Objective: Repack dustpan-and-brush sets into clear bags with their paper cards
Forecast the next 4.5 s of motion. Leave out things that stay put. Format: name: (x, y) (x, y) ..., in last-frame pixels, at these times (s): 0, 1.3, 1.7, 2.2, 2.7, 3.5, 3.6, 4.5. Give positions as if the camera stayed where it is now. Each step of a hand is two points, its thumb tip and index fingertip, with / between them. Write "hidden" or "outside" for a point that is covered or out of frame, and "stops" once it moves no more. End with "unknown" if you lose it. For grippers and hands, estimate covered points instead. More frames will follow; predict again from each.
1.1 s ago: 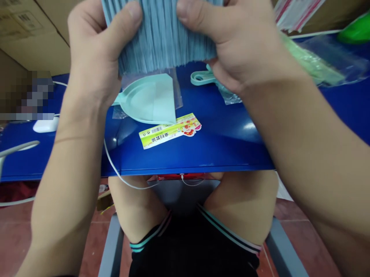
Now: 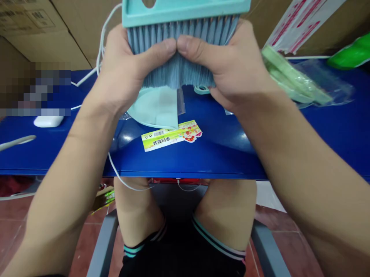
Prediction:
turquoise hand brush: (184, 23) (177, 32) (179, 35) (178, 34) (174, 39) (144, 105) (145, 104) (148, 106)
turquoise dustpan: (154, 106) (154, 106) (154, 106) (154, 106) (154, 106) (154, 106) (154, 106) (147, 109)
left hand: (185, 53)/(177, 25) (171, 58)/(167, 38) (174, 57)/(178, 45) (172, 56)/(173, 45) outside/(113, 23) (122, 78)/(125, 81) (119, 86)/(125, 88) (117, 98)/(129, 94)
right hand: (179, 43)/(183, 36) (172, 46)/(182, 41) (172, 49)/(179, 44) (171, 50)/(180, 41) (187, 31)/(188, 41) (142, 90)/(148, 90) (145, 90)/(149, 88) (140, 105)/(149, 96)

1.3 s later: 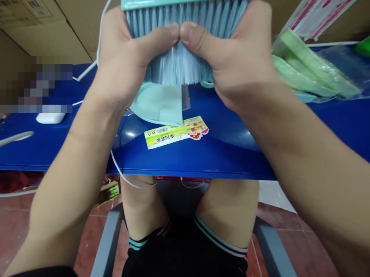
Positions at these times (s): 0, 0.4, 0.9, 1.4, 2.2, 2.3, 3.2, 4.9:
turquoise hand brush: (184, 11) (185, 15) (185, 14) (179, 22) (146, 99) (147, 99) (150, 100) (149, 70)
turquoise dustpan: (158, 102) (158, 102) (158, 102) (158, 102) (158, 102) (158, 102) (151, 105) (151, 76)
left hand: (176, 44)/(172, 19) (179, 43)/(184, 27) (177, 42)/(179, 27) outside/(110, 4) (122, 70)/(125, 74) (120, 79)/(126, 81) (117, 93)/(130, 88) (115, 62)/(123, 42)
right hand: (177, 29)/(190, 22) (176, 33)/(185, 27) (176, 35)/(187, 23) (194, 11)/(195, 24) (143, 83)/(150, 83) (146, 83)/(151, 81) (142, 100)/(151, 90) (155, 50)/(184, 17)

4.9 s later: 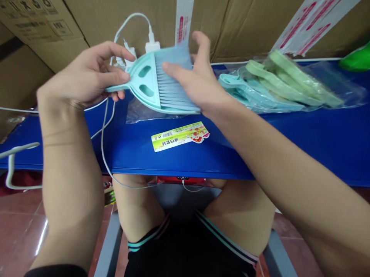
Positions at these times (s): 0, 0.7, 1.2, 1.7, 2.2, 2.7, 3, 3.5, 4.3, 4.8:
turquoise hand brush: (157, 81) (163, 62) (215, 20) (212, 52) (191, 59) (182, 48) (174, 48) (180, 50) (169, 60) (161, 43)
turquoise dustpan: (162, 88) (173, 57) (233, 5) (225, 38) (203, 49) (194, 29) (186, 31) (192, 37) (179, 55) (173, 44)
clear plastic bag: (156, 110) (156, 110) (156, 110) (161, 97) (145, 65) (136, 58) (130, 51) (134, 53) (129, 31) (128, 39)
left hand: (129, 75)/(136, 58) (139, 73)/(139, 51) (160, 73)/(157, 80) (168, 100)/(164, 104) (157, 77)/(158, 84) (151, 74)/(152, 82) (150, 72)/(153, 80) (151, 60)/(137, 47) (154, 63)/(157, 71) (166, 72)/(167, 81)
right hand: (163, 65)/(188, 38) (177, 57)/(166, 55) (227, 17)/(230, 1) (223, 46)/(221, 46) (204, 52)/(198, 48) (195, 42)/(202, 27) (186, 47)/(191, 35) (191, 24)/(194, 32) (175, 38)/(171, 53) (166, 53)/(163, 50)

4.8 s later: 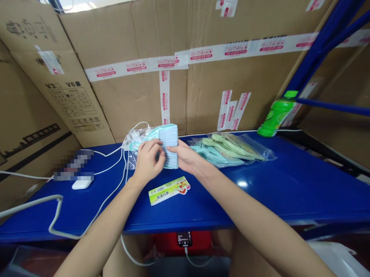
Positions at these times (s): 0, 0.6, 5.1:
turquoise hand brush: (158, 138) (167, 129) (156, 167)
turquoise dustpan: (164, 142) (170, 123) (158, 169)
clear plastic bag: (145, 146) (153, 119) (156, 173)
left hand: (161, 152)/(162, 155) (138, 142)/(121, 139) (135, 136)/(134, 137)
right hand: (161, 143)/(159, 140) (171, 135)/(171, 126) (182, 170)/(180, 175)

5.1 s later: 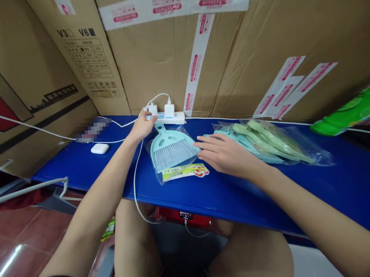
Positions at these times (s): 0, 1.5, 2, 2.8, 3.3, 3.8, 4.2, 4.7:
yellow-green paper card: (185, 172) (210, 208) (191, 179) (187, 174) (192, 178) (191, 175) (188, 172) (186, 171)
left hand: (152, 108)/(150, 109) (192, 179)/(186, 160) (175, 168)/(170, 158) (158, 163)/(160, 158) (157, 166)/(162, 160) (156, 164)/(161, 161) stops
right hand: (202, 154)/(197, 159) (197, 195)/(190, 195) (196, 184)/(194, 181) (195, 179)/(188, 177) (195, 180)/(191, 179) (195, 177)/(195, 179) (194, 175)/(195, 177) (192, 175)/(193, 178)

